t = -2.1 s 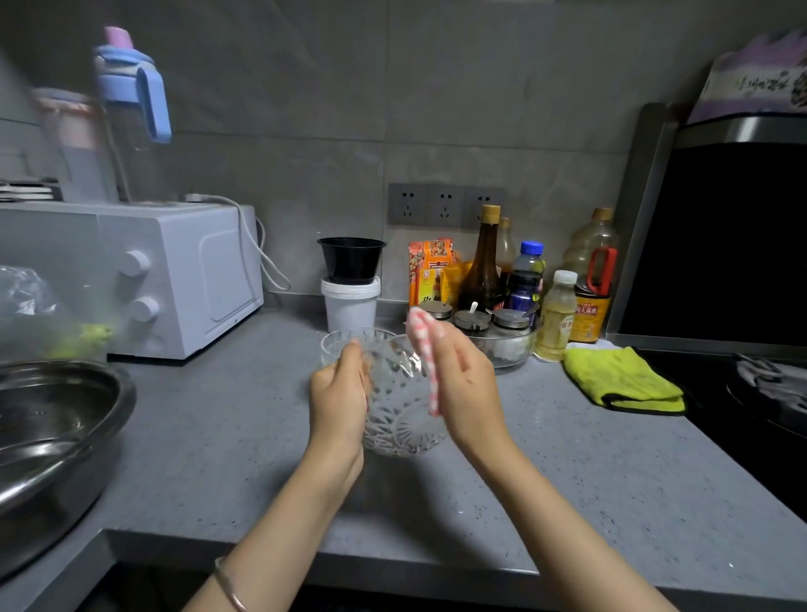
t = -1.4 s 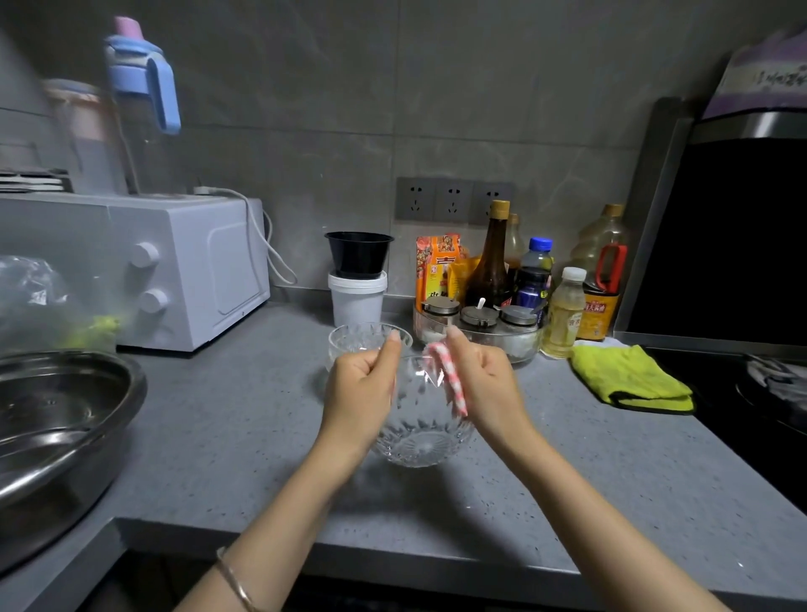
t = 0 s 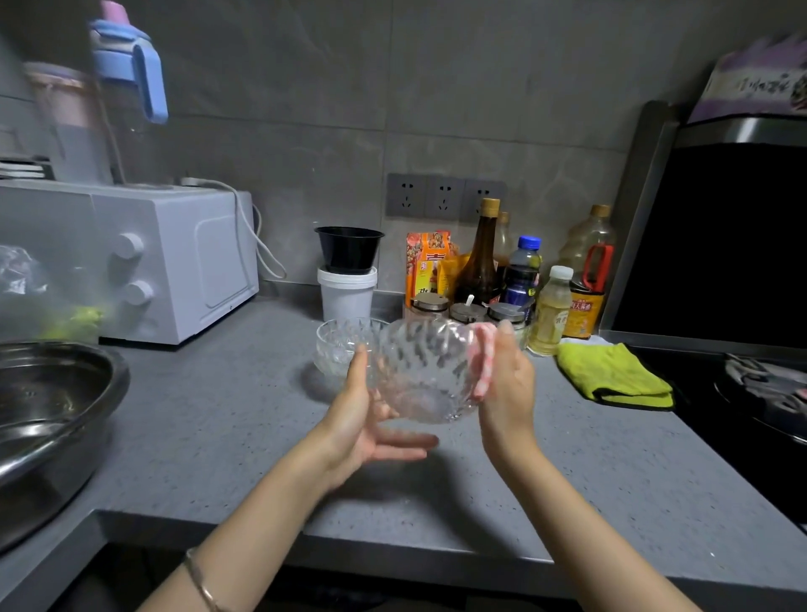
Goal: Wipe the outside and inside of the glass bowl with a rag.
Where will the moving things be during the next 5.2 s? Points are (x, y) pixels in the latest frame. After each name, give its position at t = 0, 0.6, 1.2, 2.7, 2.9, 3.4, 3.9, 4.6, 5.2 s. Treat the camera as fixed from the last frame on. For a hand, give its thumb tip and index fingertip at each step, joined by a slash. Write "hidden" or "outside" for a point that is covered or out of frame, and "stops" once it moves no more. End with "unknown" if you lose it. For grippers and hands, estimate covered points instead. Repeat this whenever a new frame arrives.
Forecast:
patterned clear glass bowl: (426, 370) (403, 411) (403, 395) (407, 410) (413, 408) (413, 400) (394, 404) (409, 403) (410, 413)
pink and white striped rag: (480, 361) (410, 428) (372, 412) (416, 415) (384, 442) (388, 420) (398, 423) (378, 435) (379, 448)
left hand: (367, 345)/(413, 369) (369, 401)/(404, 401) (359, 393)/(365, 363) (370, 403)/(382, 355) (376, 400)/(386, 359) (388, 404)/(386, 350) (364, 408)/(370, 346) (379, 401)/(383, 362) (376, 392)/(385, 359)
right hand: (499, 314)/(454, 338) (407, 420)/(384, 378) (402, 472)/(365, 411) (440, 455)/(421, 449) (384, 480)/(360, 449) (388, 462)/(373, 438) (398, 460)/(387, 451) (372, 469)/(354, 440) (378, 488)/(356, 453)

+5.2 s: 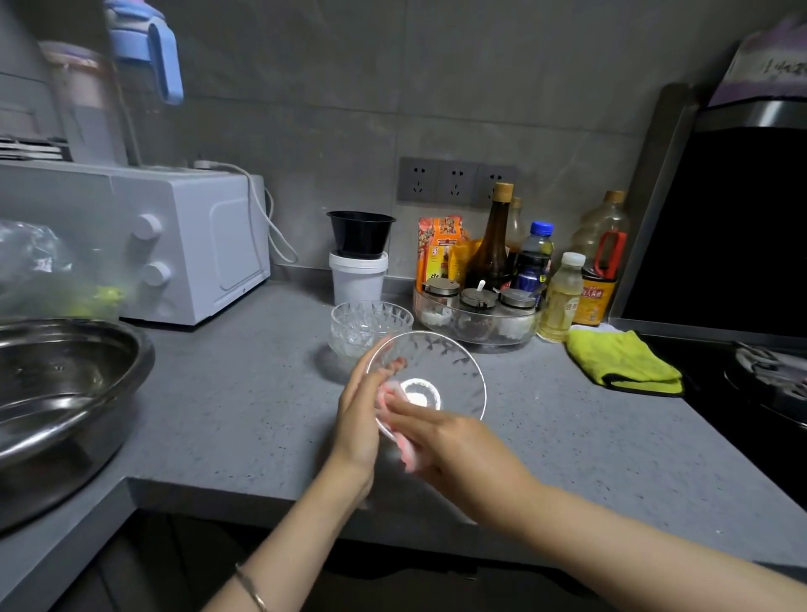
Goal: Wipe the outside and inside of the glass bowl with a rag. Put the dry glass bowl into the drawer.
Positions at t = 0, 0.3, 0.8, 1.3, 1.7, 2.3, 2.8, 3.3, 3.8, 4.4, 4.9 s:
patterned clear glass bowl: (425, 390) (434, 429) (434, 404) (421, 395) (412, 392) (414, 380) (402, 359) (408, 359) (420, 387) (421, 406) (754, 540)
pink and white striped rag: (396, 423) (421, 381) (406, 392) (422, 392) (437, 399) (496, 331) (435, 356) (431, 346) (419, 329) (499, 447) (503, 449)
left hand: (392, 369)/(401, 338) (403, 394)/(435, 368) (387, 383)/(417, 351) (380, 371)/(403, 342) (385, 341)/(408, 326) (376, 323)/(404, 337) (349, 315)/(387, 337) (355, 316)/(394, 341) (381, 330)/(418, 354) (382, 350)/(399, 383) (698, 437)/(677, 453)
right hand: (395, 460)/(373, 427) (465, 399)/(419, 382) (435, 492)/(415, 414) (410, 476)/(425, 411) (419, 430)/(419, 417) (490, 308)/(475, 297) (404, 405)/(390, 358) (399, 392)/(390, 343) (410, 366)/(397, 338) (495, 444)/(487, 422) (773, 468)/(709, 474)

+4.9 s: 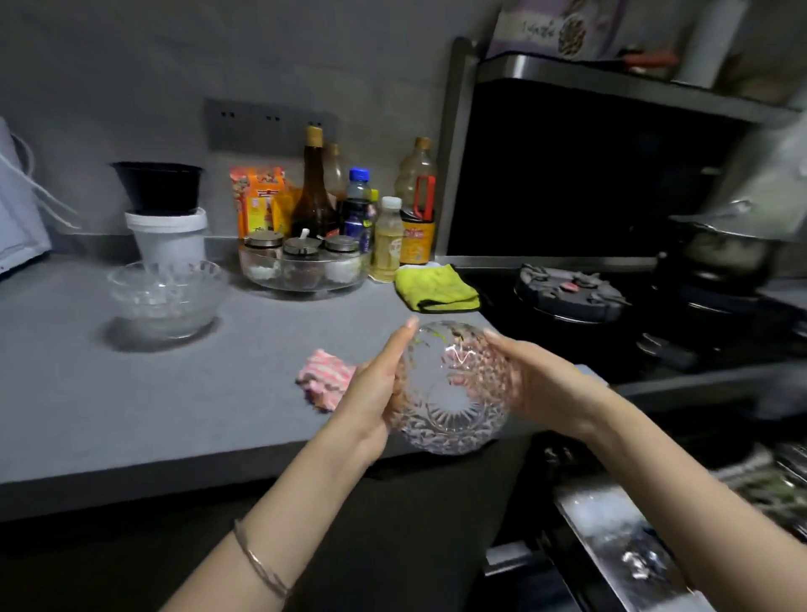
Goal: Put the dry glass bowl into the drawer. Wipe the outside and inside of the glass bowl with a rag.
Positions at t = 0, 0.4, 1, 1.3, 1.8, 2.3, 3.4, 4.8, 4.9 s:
patterned clear glass bowl: (451, 387) (742, 469) (740, 507) (705, 529) (679, 560) (671, 580) (700, 559) hidden hidden
pink and white striped rag: (328, 380) (328, 380) hidden hidden hidden hidden hidden (333, 349) (322, 330)
left hand: (426, 323)/(437, 346) (680, 399)/(698, 422) (685, 525)/(655, 487) (667, 530)/(634, 494) (662, 530)/(631, 506) (663, 531)/(630, 506) (695, 485)/(697, 477) (313, 310)/(317, 304) (303, 290)/(311, 283)
right hand: (473, 335)/(446, 353) outside/(748, 441) (740, 481)/(732, 483) (695, 499)/(695, 510) (660, 522)/(669, 535) (644, 537)/(653, 556) (723, 447)/(717, 428) (324, 340)/(317, 341) (301, 318)/(288, 326)

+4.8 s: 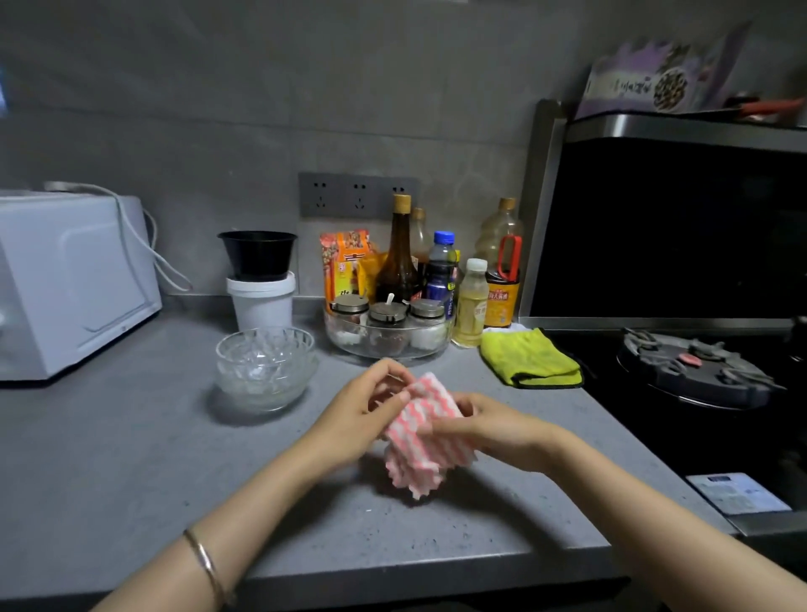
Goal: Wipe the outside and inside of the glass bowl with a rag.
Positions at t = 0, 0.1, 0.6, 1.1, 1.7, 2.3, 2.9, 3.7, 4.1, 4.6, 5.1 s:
patterned clear glass bowl: (265, 361) (265, 361) (262, 355) (250, 325) (273, 372) (270, 400) (309, 394) (300, 404) (316, 398) (297, 411) (292, 402)
pink and white striped rag: (425, 434) (413, 412) (339, 385) (352, 365) (287, 348) (282, 376) (366, 355) (303, 370) (383, 378) (346, 369) (337, 358)
left hand: (410, 395)/(414, 388) (400, 373)/(409, 366) (288, 369)/(283, 362) (272, 332)/(266, 342) (267, 310)/(304, 328) (251, 333)/(279, 366) (265, 341)/(302, 369) (277, 331)/(302, 362) (257, 348)/(282, 367) (263, 341)/(286, 369) (255, 341)/(277, 360)
right hand: (421, 429)/(411, 428) (398, 405)/(381, 411) (343, 345)/(319, 376) (362, 323)/(339, 356) (285, 355)/(278, 306) (281, 380)/(266, 330) (361, 313)/(348, 361) (300, 341)/(284, 313) (369, 334)/(343, 354) (354, 343)/(319, 340) (335, 324)/(310, 318)

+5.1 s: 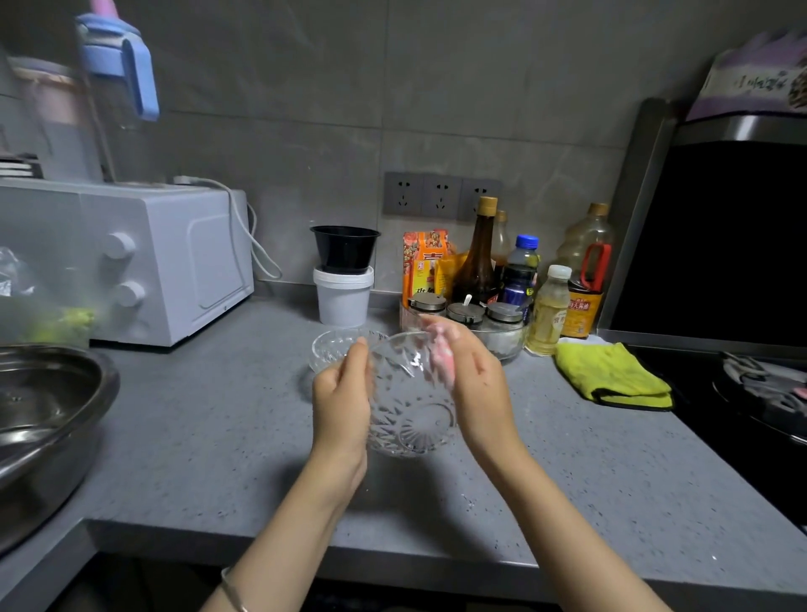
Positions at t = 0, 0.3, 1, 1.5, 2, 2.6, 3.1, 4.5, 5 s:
patterned clear glass bowl: (410, 395) (409, 383) (392, 404) (423, 403) (429, 415) (416, 423) (430, 406) (422, 401) (416, 415)
pink and white striped rag: (441, 357) (473, 378) (414, 375) (461, 365) (463, 373) (426, 378) (491, 391) (487, 397) (465, 383)
left hand: (366, 333)/(381, 353) (347, 344)/(377, 350) (369, 334)/(391, 361) (371, 330)/(389, 371) (401, 331)/(395, 395) (391, 348)/(409, 367) (357, 360)/(384, 370) (360, 352)/(384, 352) (384, 336)/(407, 376)
right hand: (445, 325)/(416, 316) (465, 335)/(432, 351) (403, 396)/(401, 333) (460, 332)/(428, 352) (454, 327)/(449, 390) (425, 357)/(405, 329) (484, 344)/(461, 374) (486, 354)/(467, 379) (472, 376)/(443, 341)

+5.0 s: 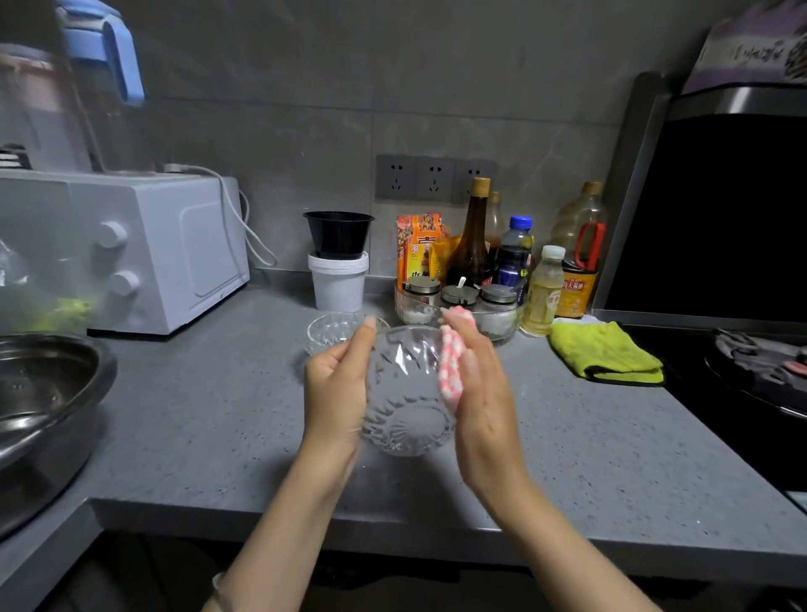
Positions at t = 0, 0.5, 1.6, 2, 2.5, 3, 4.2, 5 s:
patterned clear glass bowl: (406, 391) (418, 374) (407, 403) (403, 420) (400, 416) (404, 415) (399, 412) (394, 389)
pink and white striped rag: (453, 358) (466, 340) (407, 413) (394, 446) (394, 437) (389, 441) (418, 402) (371, 406)
left hand: (374, 316)/(397, 354) (362, 327)/(387, 341) (372, 397)/(403, 391) (354, 395)/(369, 381) (361, 372)/(377, 357) (363, 368)/(383, 355) (368, 383)/(385, 352) (360, 387)/(369, 344)
right hand: (459, 351)/(431, 319) (471, 313)/(444, 294) (394, 452)/(367, 387) (393, 546)/(362, 461) (408, 539)/(387, 457) (392, 518)/(363, 457) (432, 447)/(414, 435) (367, 445)/(352, 425)

